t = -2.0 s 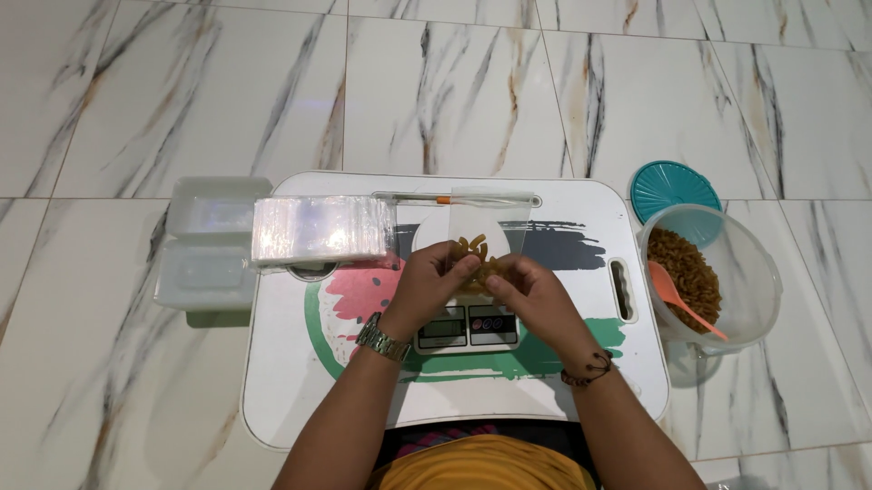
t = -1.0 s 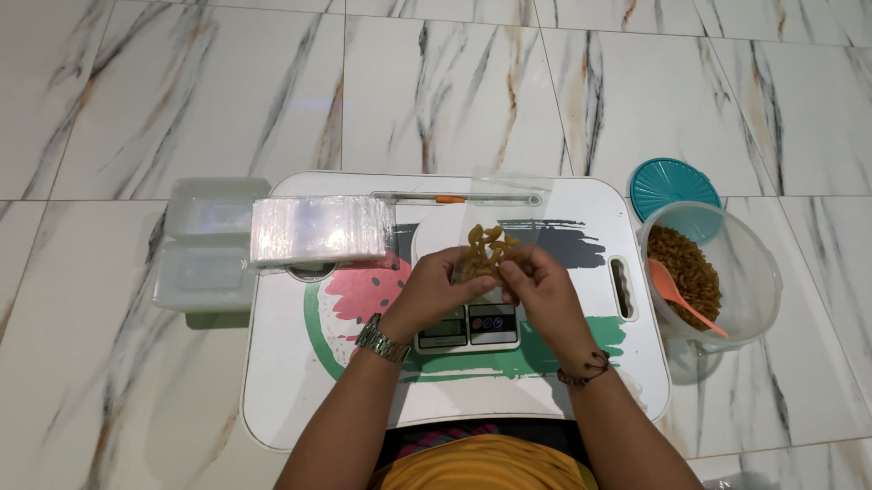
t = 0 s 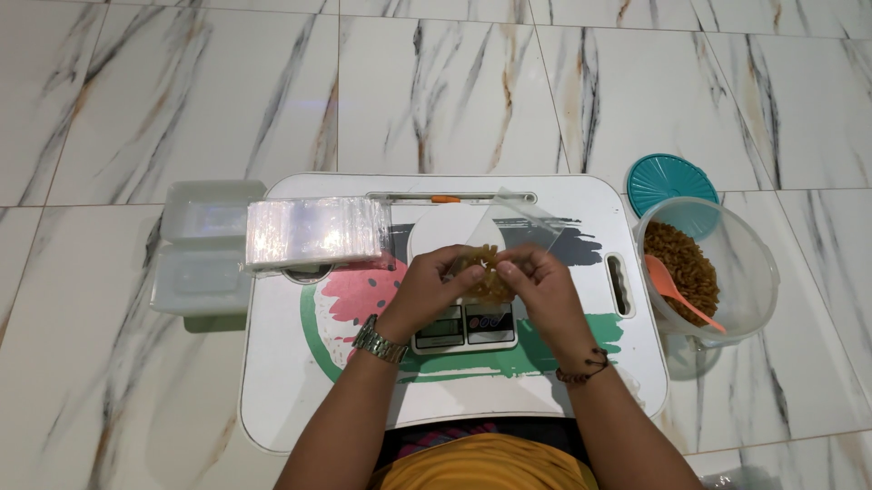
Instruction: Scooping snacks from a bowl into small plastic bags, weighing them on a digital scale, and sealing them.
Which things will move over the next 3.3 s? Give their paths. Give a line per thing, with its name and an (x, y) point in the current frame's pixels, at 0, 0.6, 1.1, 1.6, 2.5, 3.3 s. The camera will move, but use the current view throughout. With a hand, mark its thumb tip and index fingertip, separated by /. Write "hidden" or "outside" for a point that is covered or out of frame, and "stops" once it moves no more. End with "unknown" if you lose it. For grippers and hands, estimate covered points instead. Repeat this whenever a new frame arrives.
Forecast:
small clear plastic snack bag: (497, 253) (490, 260) (484, 259) (475, 244) (472, 244) (485, 245)
left hand: (482, 268)/(482, 258) (473, 271)/(475, 266) (457, 245)/(459, 236) (403, 221)/(410, 213) (388, 219)/(396, 214) (430, 226)/(431, 213)
right hand: (501, 265)/(496, 259) (490, 276)/(485, 266) (530, 246)/(529, 237) (511, 255)/(515, 252) (536, 245)/(527, 241) (525, 264)/(539, 255)

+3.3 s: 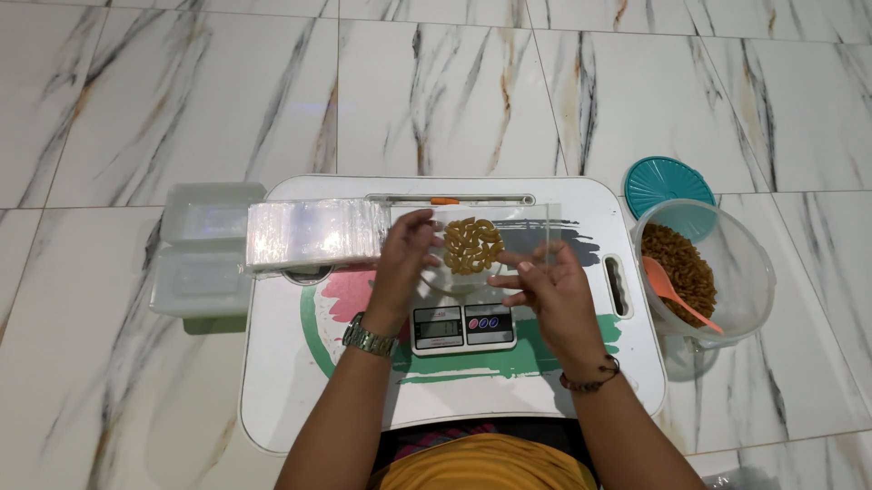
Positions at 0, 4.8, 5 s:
left hand: (430, 226)/(431, 213) (464, 346)/(461, 294) (423, 286)/(393, 252)
right hand: (524, 264)/(538, 255) (746, 295)/(758, 281) (588, 247)/(591, 228)

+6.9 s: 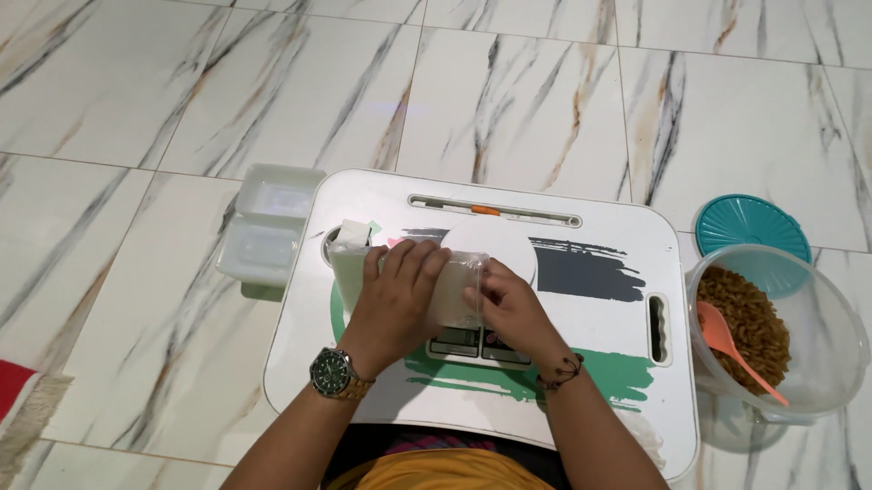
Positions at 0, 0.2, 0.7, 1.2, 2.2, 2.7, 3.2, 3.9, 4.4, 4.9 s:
stack of clear plastic bags: (409, 283) (411, 284) (407, 284) (400, 293) (334, 297) stops
small clear plastic snack bag: hidden hidden hidden hidden (462, 271) (440, 277) stops
left hand: (428, 313)/(452, 247) (433, 316)/(456, 249) (429, 320)/(434, 242) (427, 325)/(432, 251) (420, 287)/(396, 265) (470, 311)/(457, 318) (455, 298)/(457, 315) (456, 298)/(460, 319) (455, 292)/(451, 320) (458, 297)/(449, 318)
right hand: (464, 295)/(461, 300) (465, 296)/(470, 305) (481, 275)/(475, 282) (470, 287)/(466, 284) (501, 262)/(492, 261) (470, 293)/(464, 299) (458, 297)/(461, 307) (459, 300)/(464, 310) (449, 311)/(460, 312) (462, 298)/(458, 313)

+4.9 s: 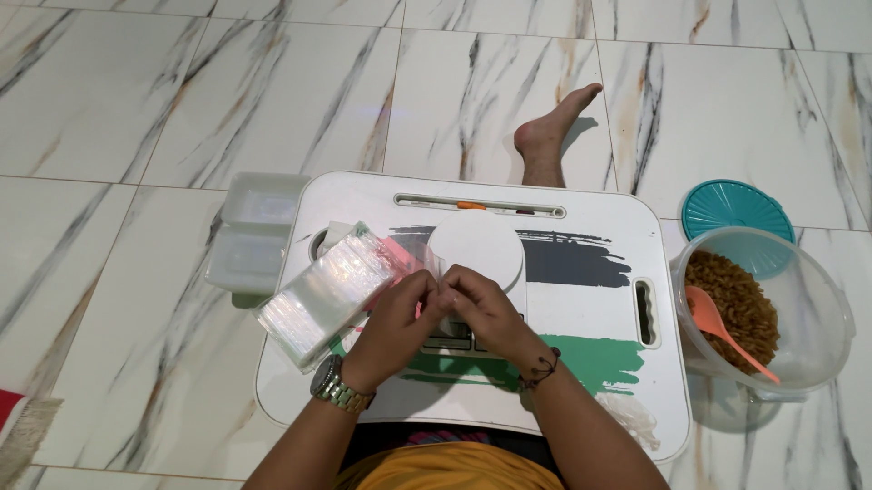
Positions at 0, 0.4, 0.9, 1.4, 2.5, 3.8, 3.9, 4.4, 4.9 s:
small clear plastic snack bag: (428, 267) (433, 269) (429, 272) (430, 275) (433, 266) (431, 266) (433, 266) (447, 295) (445, 296)
left hand: (443, 290)/(437, 312) (432, 285)/(433, 312) (434, 286)/(436, 314) (432, 289)/(425, 313) (440, 287)/(435, 310) (439, 279)/(430, 303) (448, 282)/(437, 296) (460, 330)/(452, 248) (447, 319)/(460, 256)
right hand: (448, 292)/(445, 308) (438, 296)/(440, 308) (447, 283)/(443, 310) (448, 282)/(450, 311) (444, 280)/(448, 310) (448, 279)/(450, 273) (450, 283)/(442, 277) (459, 288)/(449, 296) (442, 312)/(447, 303)

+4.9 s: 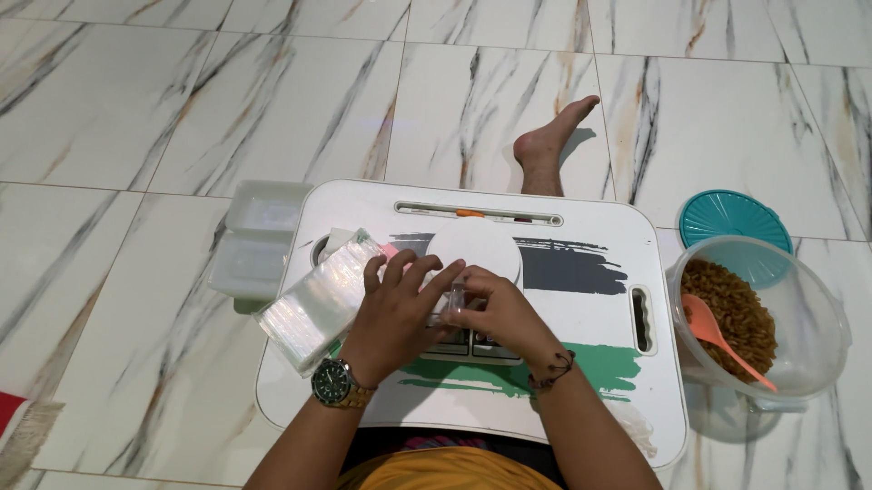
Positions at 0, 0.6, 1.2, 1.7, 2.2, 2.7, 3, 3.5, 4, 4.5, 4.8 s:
small clear plastic snack bag: (447, 299) (437, 283) (435, 284) (450, 300) (429, 279) (422, 254) (427, 241) (420, 241) (412, 245) stops
orange plastic spoon: (714, 333) (714, 333) (714, 333) (714, 333) (714, 333) (708, 312) (711, 314) (737, 296) (740, 293) stops
left hand: (448, 322)/(462, 259) (424, 297)/(427, 246) (429, 298)/(423, 244) (459, 314)/(457, 268) (446, 299)/(441, 254) (407, 243)/(451, 213) (406, 234)/(458, 208) (399, 231)/(449, 201) (389, 235)/(425, 189) stops
right hand: (444, 315)/(449, 307) (456, 307)/(458, 272) (454, 306)/(454, 274) (459, 315)/(456, 286) (667, 272)/(668, 264) (728, 335)/(731, 344) (738, 331)/(734, 342) (765, 321)/(749, 329) (768, 319)/(751, 323) (775, 318)/(760, 321) (777, 319)/(764, 321)

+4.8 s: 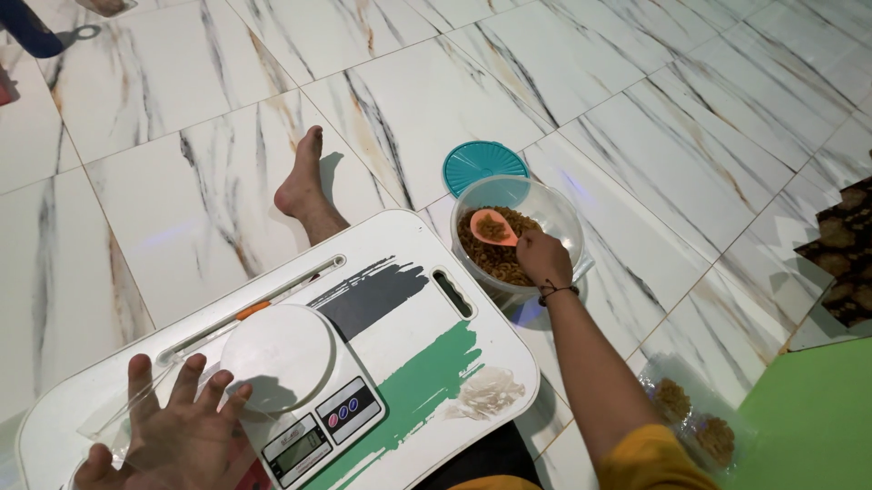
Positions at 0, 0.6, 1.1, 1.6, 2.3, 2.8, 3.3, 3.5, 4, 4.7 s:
small clear plastic snack bag: (155, 429) (222, 428) (233, 431) (233, 437) (194, 455) (212, 430) (209, 432) (208, 432) (235, 439) (230, 444)
orange plastic spoon: (501, 233) (402, 256) (198, 360) (166, 368) (514, 255) (494, 261) (492, 245) (493, 240) (381, 251) (167, 377)
left hand: (111, 448)/(143, 356) (154, 433)/(193, 349) (177, 424)/(229, 344) (166, 416)/(217, 344) (120, 441)/(163, 356) (147, 420)/(187, 340) (141, 425)/(182, 342) (141, 425)/(181, 344) (161, 423)/(203, 344) (167, 420)/(220, 348)
right hand: (526, 242)/(523, 247) (445, 257)/(444, 256) (260, 318)/(270, 314) (230, 328)/(237, 314) (535, 254)/(538, 257) (520, 268)/(514, 263) (528, 252)/(513, 252) (531, 248)/(517, 248) (438, 255)/(421, 243) (261, 328)/(225, 327)

